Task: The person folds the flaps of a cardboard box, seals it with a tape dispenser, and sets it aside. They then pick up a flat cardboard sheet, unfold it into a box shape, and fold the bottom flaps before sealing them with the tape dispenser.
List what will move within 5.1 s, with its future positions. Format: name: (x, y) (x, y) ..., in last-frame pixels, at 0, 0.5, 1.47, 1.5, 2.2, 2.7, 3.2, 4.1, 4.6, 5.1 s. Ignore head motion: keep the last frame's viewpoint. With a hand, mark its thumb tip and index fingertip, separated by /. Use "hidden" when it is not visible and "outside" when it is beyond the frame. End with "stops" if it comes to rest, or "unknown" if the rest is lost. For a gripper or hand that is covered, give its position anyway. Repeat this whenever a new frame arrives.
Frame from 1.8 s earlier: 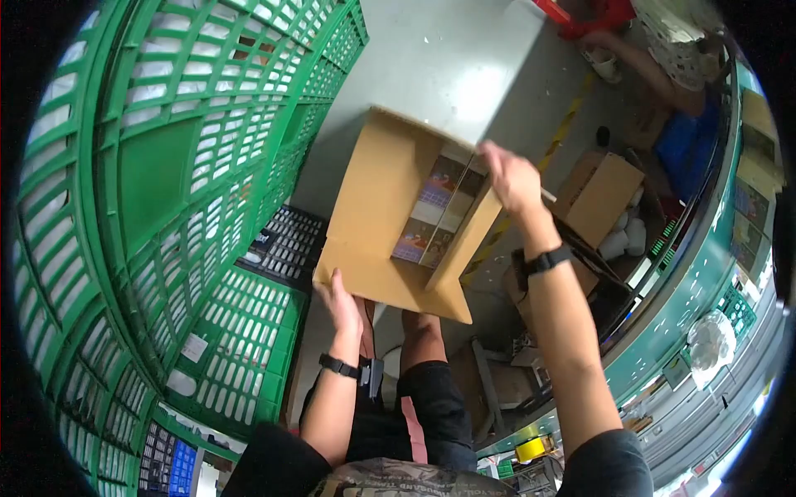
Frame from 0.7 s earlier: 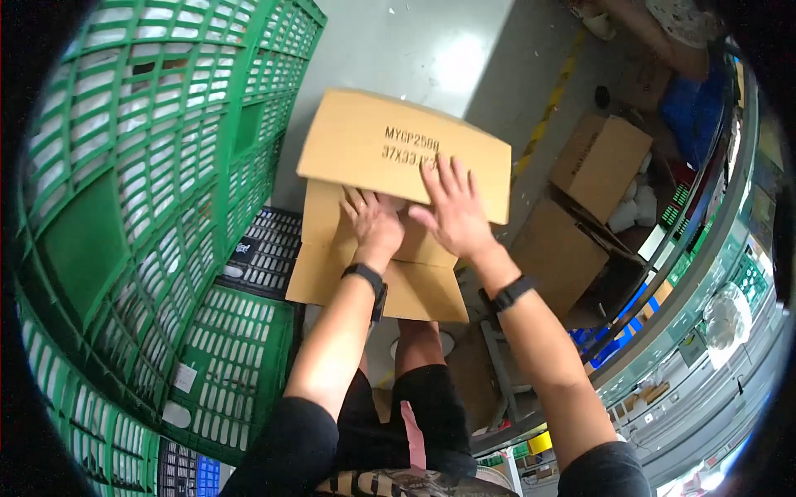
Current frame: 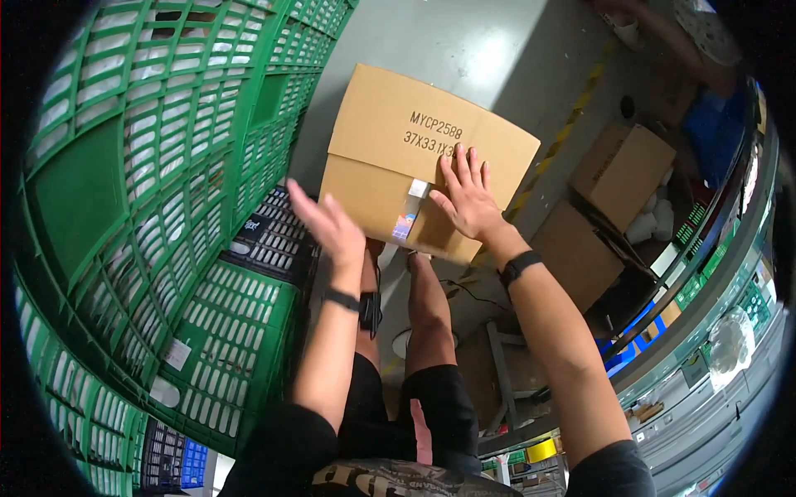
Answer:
printed cardboard box with products: (420, 168) (426, 167) (409, 190) (416, 186) (420, 197) (405, 248) (389, 290) (398, 331) (362, 356) (362, 365)
left hand: (331, 191)/(291, 182) (340, 126)/(330, 133) (313, 238)/(311, 246) (316, 236)/(314, 243) (330, 258)/(325, 257) (329, 295)/(327, 291) (324, 328)/(324, 325) (329, 366)/(329, 361) (319, 384)/(320, 380) (316, 385)/(317, 382)
right hand: (435, 194)/(447, 157) (500, 190)/(508, 175) (452, 266)/(444, 271) (455, 265)/(447, 270) (468, 272)/(477, 277) (446, 313)/(454, 322) (421, 342)/(429, 344) (420, 356)/(426, 354) (392, 380)/(400, 380) (385, 387)/(392, 387)

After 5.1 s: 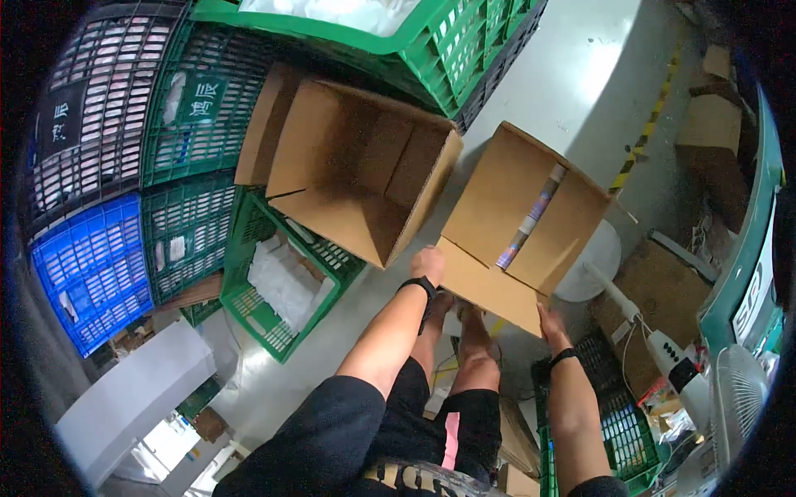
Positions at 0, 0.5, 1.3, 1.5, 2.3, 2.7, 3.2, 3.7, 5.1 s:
printed cardboard box with products: (525, 226) (510, 238) (514, 244) stops
empty open cardboard box: (361, 168) (361, 168) (221, 265) (120, 416) hidden (701, 29) (643, 48) outside outside
left hand: (431, 250)/(429, 256) (414, 238)/(401, 217) (270, 330)/(259, 329) (200, 462)/(192, 458) unknown
right hand: (534, 303)/(535, 316) (528, 324)/(525, 334) (503, 360)/(502, 359) (456, 351)/(451, 335) (743, 318)/(704, 229) (753, 189)/(702, 121) (678, 100)/(637, 56) (721, 241)/(734, 246) (684, 260)/(721, 262)

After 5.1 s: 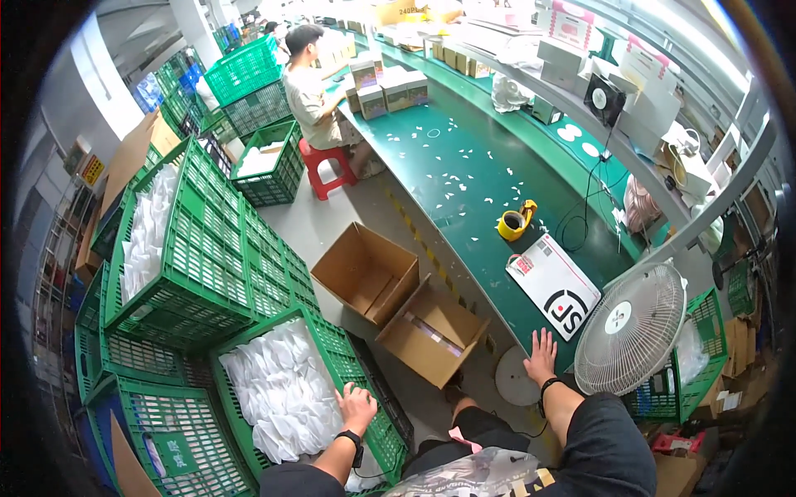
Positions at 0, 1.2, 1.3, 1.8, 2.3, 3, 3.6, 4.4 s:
printed cardboard box with products: (433, 333) (433, 333) (428, 333) (431, 330) (426, 318) stops
empty open cardboard box: (364, 273) (345, 274) (350, 274) (325, 259) stops
left hand: (370, 399)/(368, 398) (363, 310)/(359, 308) (362, 311)/(358, 309) (371, 297)/(368, 294) (379, 314)/(376, 309) (427, 302)/(420, 290) (420, 299)/(409, 290) (422, 268)/(417, 264)
right hand: (525, 362)/(536, 331) (453, 332)/(466, 332) (452, 328)/(459, 331) (457, 326)/(460, 332) (462, 293)/(466, 294) (450, 295)/(456, 296) (428, 311)/(434, 296) (446, 330)/(434, 336)

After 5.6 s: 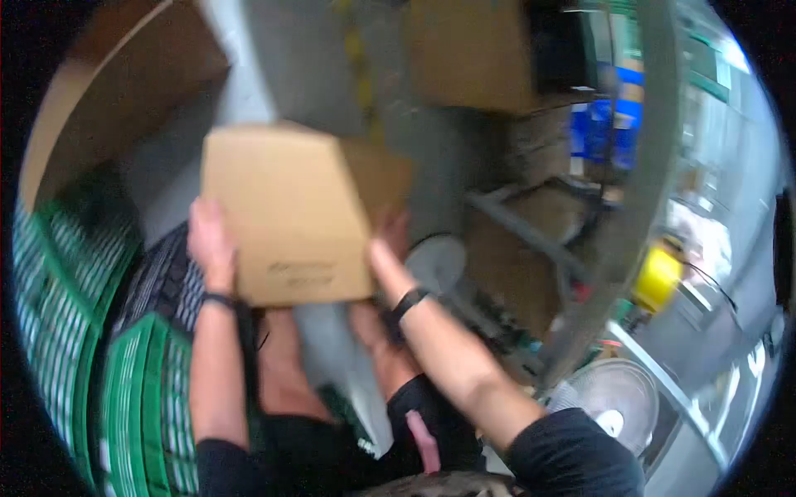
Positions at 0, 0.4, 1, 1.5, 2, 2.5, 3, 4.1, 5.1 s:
printed cardboard box with products: (298, 214) (296, 217) (309, 209) (297, 203) (299, 197) stops
yellow tape dispenser: (659, 273) (659, 273) (695, 308) (314, 232) (268, 233) (265, 239) (315, 250) (340, 251) (298, 243)
left hand: (208, 202)/(204, 204) (211, 198)/(201, 196) (215, 197)/(204, 195) (221, 195)/(210, 194) (189, 235)/(202, 218) (209, 245)/(219, 235) (203, 253)/(214, 248) (188, 251)/(194, 247) (202, 211)/(205, 211)
right hand: (374, 211)/(398, 206) (658, 346)/(660, 332) (690, 321)/(689, 292) (318, 277)/(324, 229) (279, 246)/(269, 215) (279, 251)/(264, 220) (335, 261)/(323, 230) (361, 273)/(343, 232) (324, 268)/(305, 221)

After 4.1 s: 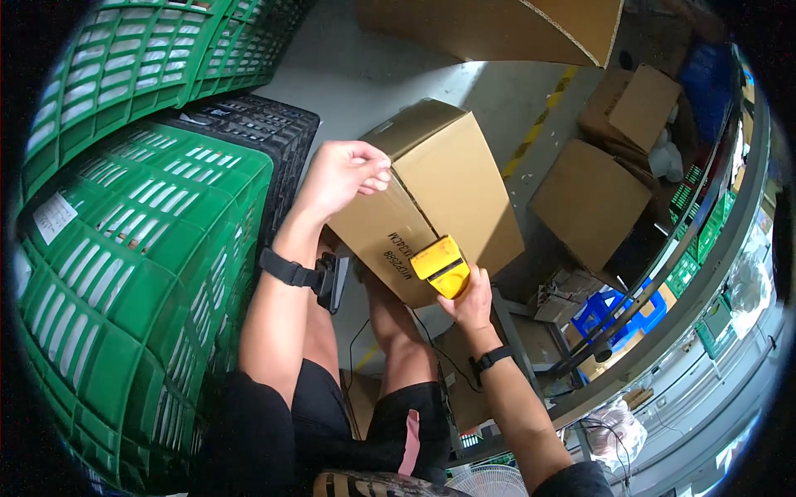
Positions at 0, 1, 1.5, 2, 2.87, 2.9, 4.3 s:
yellow tape dispenser: (442, 267) (421, 235) (418, 233) (417, 232) (434, 264) (435, 267) (459, 293)
left hand: (384, 162)/(389, 164) (379, 137)/(376, 138) (382, 148)/(377, 144) (390, 152)/(373, 152) (417, 128)/(388, 140) (415, 127)/(385, 140) (441, 273)/(465, 247)
right hand: (440, 293)/(466, 260) (425, 269)/(451, 230) (423, 269)/(449, 230) (424, 268)/(449, 230) (440, 292)/(460, 257) (441, 296)/(461, 262) (460, 311)/(478, 293)

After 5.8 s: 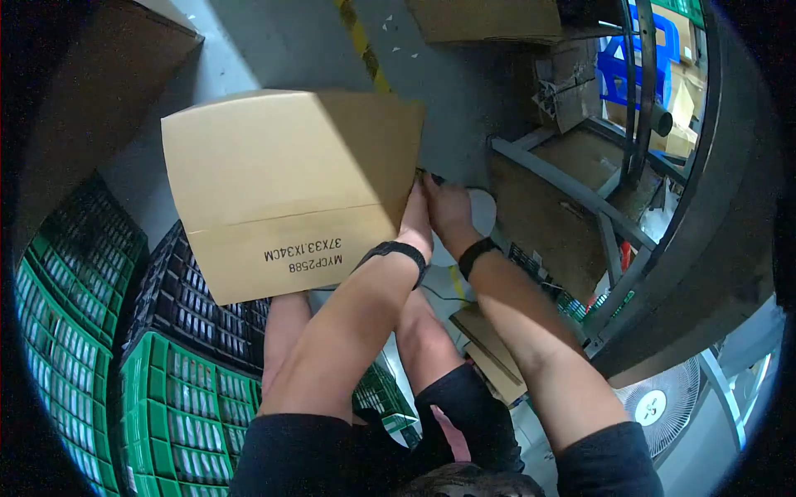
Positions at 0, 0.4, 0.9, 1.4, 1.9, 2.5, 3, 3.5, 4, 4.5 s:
printed cardboard box with products: (296, 193) (319, 187) (278, 194) (279, 173) (267, 165) (286, 149) (306, 136) stops
yellow tape dispenser: (429, 180) (457, 211) (466, 240) (467, 262) (444, 111) outside (331, 292) (338, 323) (315, 299) (353, 302)
left hand: (405, 208)/(418, 185) (428, 184)/(433, 182) (329, 178)/(308, 149) (197, 236)/(191, 237) (171, 244)/(175, 245) (271, 260)/(288, 259) (216, 294)/(240, 273) (271, 324)/(284, 304) (267, 261)/(281, 260) (181, 238)/(194, 241)
right hand: (428, 201)/(427, 177) (443, 240)/(459, 215) (457, 262)/(473, 236) (464, 289)/(483, 254) (421, 136)/(450, 127) outside (371, 317)/(342, 262) (385, 337)/(352, 302) (368, 320)/(341, 273) (388, 324)/(376, 277)

